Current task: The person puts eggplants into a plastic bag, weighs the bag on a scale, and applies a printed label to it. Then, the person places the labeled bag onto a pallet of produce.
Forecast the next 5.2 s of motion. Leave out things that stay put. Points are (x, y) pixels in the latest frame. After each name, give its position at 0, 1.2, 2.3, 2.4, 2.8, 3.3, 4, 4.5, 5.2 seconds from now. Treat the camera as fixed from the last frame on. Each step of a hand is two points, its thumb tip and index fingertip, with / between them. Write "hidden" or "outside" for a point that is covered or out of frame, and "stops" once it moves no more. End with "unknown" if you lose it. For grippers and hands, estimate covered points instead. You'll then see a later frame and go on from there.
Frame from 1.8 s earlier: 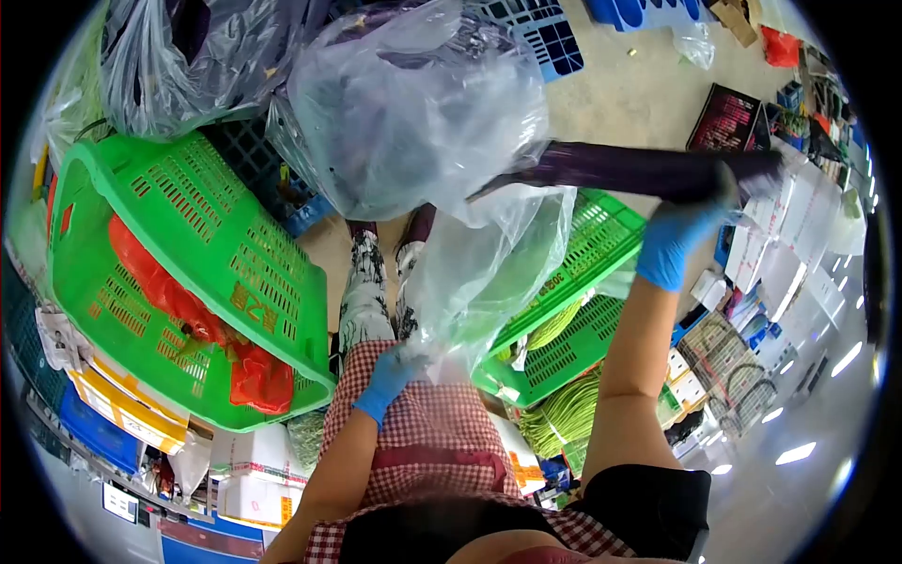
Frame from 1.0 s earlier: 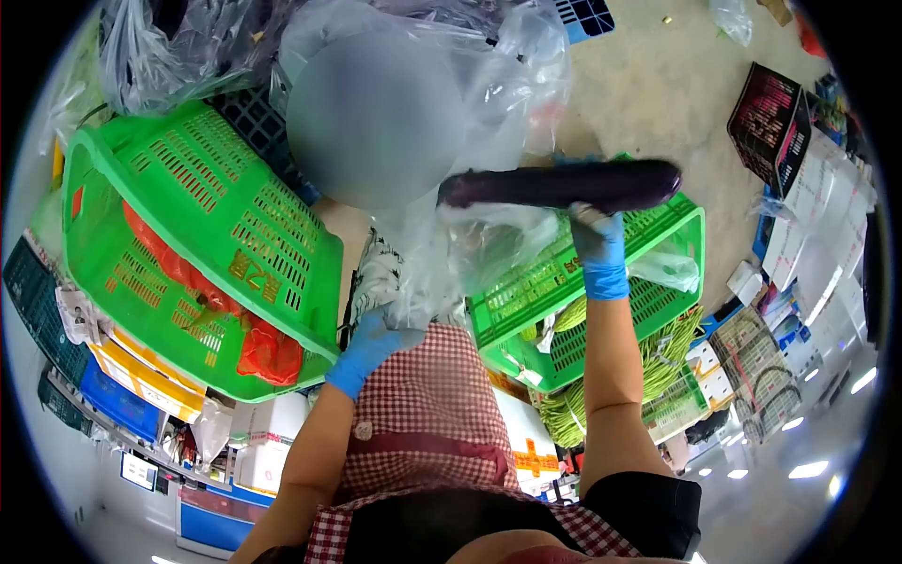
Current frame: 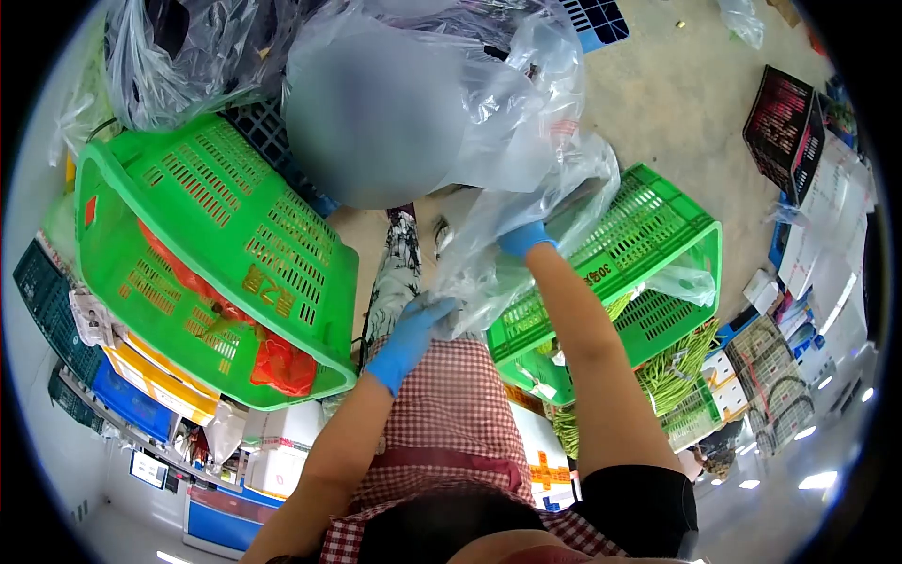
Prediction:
translucent plastic carrier bag: (514, 237) (444, 279) (466, 269) (465, 272) (474, 259) (485, 237) (486, 240) (500, 235) (490, 251)
long purple eggplant: hidden hidden (566, 217) (575, 224) (492, 240) hidden hidden hidden hidden
left hand: (449, 306)/(451, 302) (446, 312)/(449, 314) (453, 315)/(454, 286) (457, 317)/(461, 296) (484, 322)/(485, 284) (495, 340)/(493, 284) (491, 333)/(494, 286) (486, 332)/(488, 293) (472, 327)/(464, 276)
right hand: (500, 219)/(501, 208) (441, 117)/(441, 90) (540, 238)/(544, 200) (560, 236)/(556, 206) (508, 223)/(499, 208) (464, 98)/(455, 93) (483, 132)/(475, 121) (511, 99)/(501, 83) (558, 266)/(571, 214)

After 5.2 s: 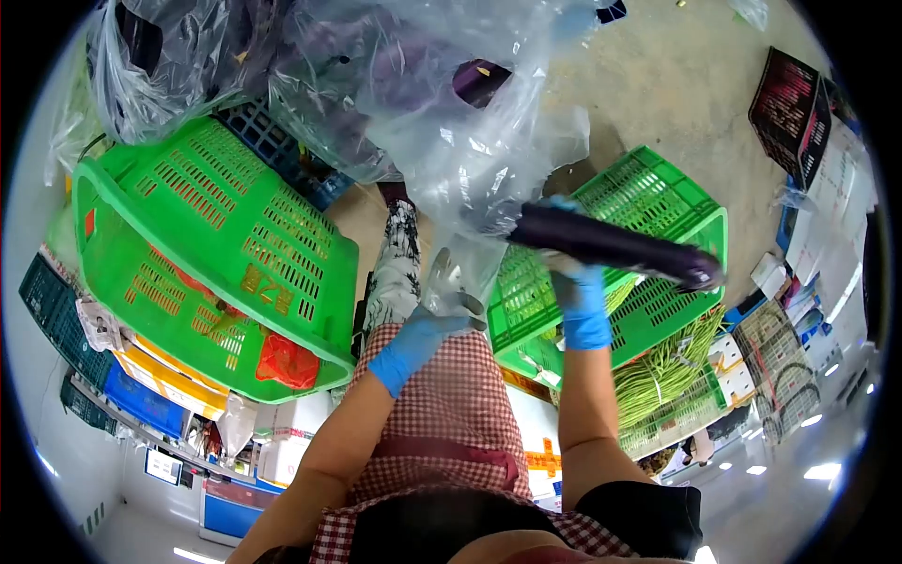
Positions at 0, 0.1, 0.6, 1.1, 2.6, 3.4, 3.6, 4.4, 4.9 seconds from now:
translucent plastic carrier bag: (482, 243) (487, 227) (499, 237) (489, 233) (481, 231) (493, 218) (485, 225) (462, 228) (487, 256)
long purple eggplant: (613, 245) (588, 250) (496, 207) hidden hidden hidden hidden hidden hidden
left hand: (464, 321)/(457, 268) (467, 325)/(460, 270) (481, 340)/(477, 282) (479, 345)/(475, 288) (464, 326)/(450, 276) (481, 342)/(476, 294) (473, 338)/(470, 293) (460, 327)/(458, 285) (496, 417)/(501, 374)
right hand: (549, 259)/(563, 203) (521, 261)/(536, 219) (518, 190)/(508, 177) (514, 170)/(497, 154) (571, 362)/(548, 337) (494, 95)/(487, 94) (443, 106)/(445, 99) (430, 94)/(438, 75) (765, 360)/(775, 312)

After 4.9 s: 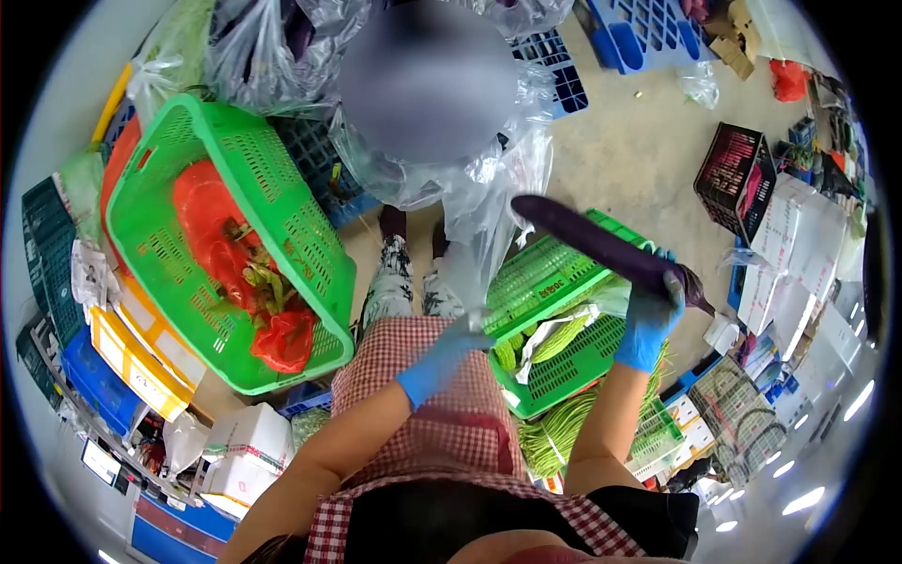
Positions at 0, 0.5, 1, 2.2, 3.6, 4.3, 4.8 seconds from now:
translucent plastic carrier bag: (486, 226) outside hidden outside (169, 555) (201, 553) (203, 533)
long purple eggplant: (609, 250) outside hidden hidden hidden hidden hidden
left hand: (487, 338)/(488, 314) outside unknown

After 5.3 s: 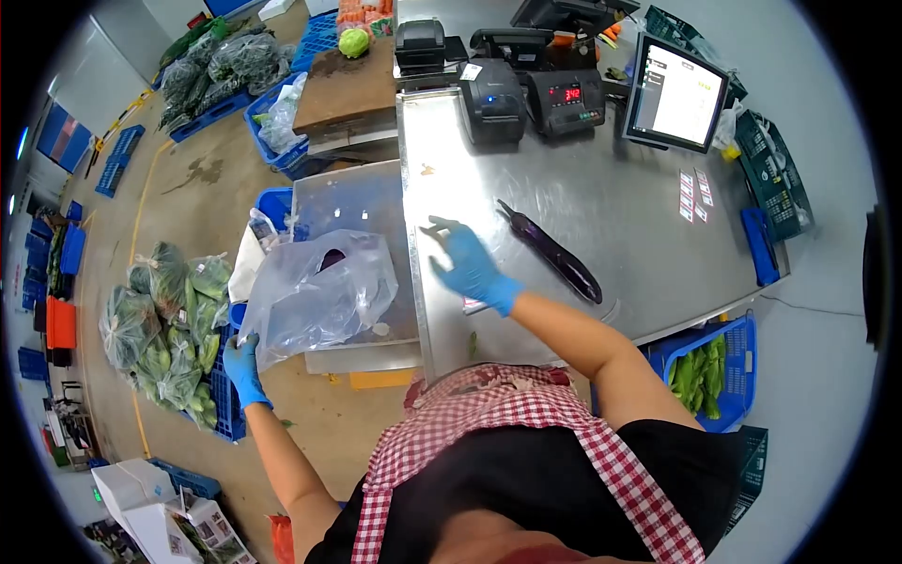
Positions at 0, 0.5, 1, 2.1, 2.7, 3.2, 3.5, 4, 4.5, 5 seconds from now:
translucent plastic carrier bag: (321, 292) (317, 293) (322, 288) (311, 284) (323, 291) (298, 265) (304, 267) (308, 276) (302, 270) (322, 277)
dark purple eggplant: (554, 255) (549, 254) (383, 285) hidden hidden hidden hidden hidden hidden hidden
left hand: (252, 336)/(244, 335) (240, 322)/(243, 315) (243, 300)/(230, 268) (238, 301)/(218, 293) (237, 299)/(248, 293) (275, 232)/(274, 203) (268, 236)/(275, 225) (288, 289)/(295, 281) (264, 268)/(266, 251) (273, 295)/(275, 299)
right hand: (437, 259)/(424, 230) (543, 256)/(548, 234) (339, 283)/(341, 284) (371, 263)/(386, 212) (383, 260)/(380, 265) (268, 226)/(264, 228) (291, 206)/(292, 202) (319, 192)/(307, 197) (300, 221)/(290, 225) (362, 241)/(362, 237)

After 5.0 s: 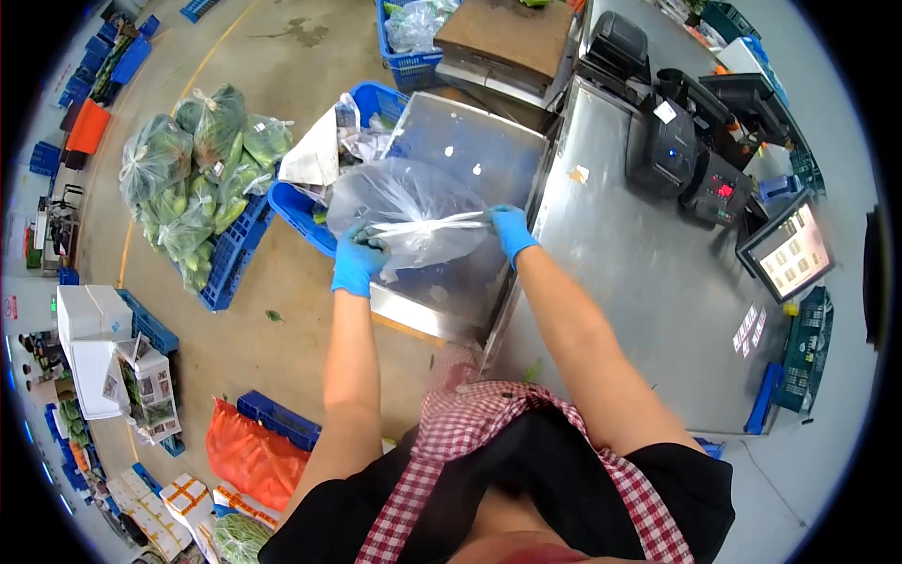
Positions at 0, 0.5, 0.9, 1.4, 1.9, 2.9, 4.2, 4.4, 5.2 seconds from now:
translucent plastic carrier bag: (409, 214) (404, 213) (404, 213) (404, 213) (404, 213) (380, 216) (366, 215) (280, 235) (134, 254)
printed barcode label: (562, 322) (561, 320) (549, 330) (535, 355) (443, 378) (368, 184) hidden hidden hidden
left hand: (358, 219)/(358, 225) (424, 302)/(424, 293) (567, 371)/(562, 350) (549, 408)/(547, 390) (443, 405)/(442, 396) (276, 284)/(281, 284) (292, 419)/(297, 415) (222, 405)/(226, 402) (220, 403)/(223, 400)
right hand: (484, 210)/(484, 205) (579, 322)/(588, 338) (580, 349)/(575, 350) (579, 386)/(586, 368) (447, 402)/(450, 394) (355, 182)/(357, 177) (375, 181)/(382, 183) (250, 190)/(253, 188) (130, 240)/(133, 243)

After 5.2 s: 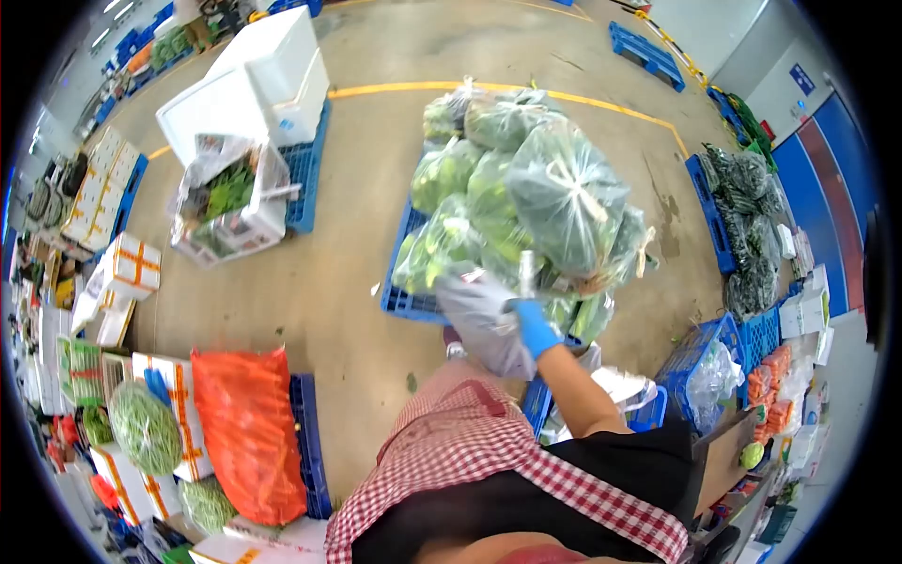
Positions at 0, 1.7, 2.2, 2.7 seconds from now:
translucent plastic carrier bag: (486, 317) (545, 119) stops
left hand: (347, 483)/(352, 484) (347, 360)/(350, 362) (340, 301)/(340, 307) (444, 415)/(444, 413)
right hand: (509, 310)/(505, 313) (508, 205)/(508, 204) (571, 459)/(570, 458) (367, 549)/(367, 549)

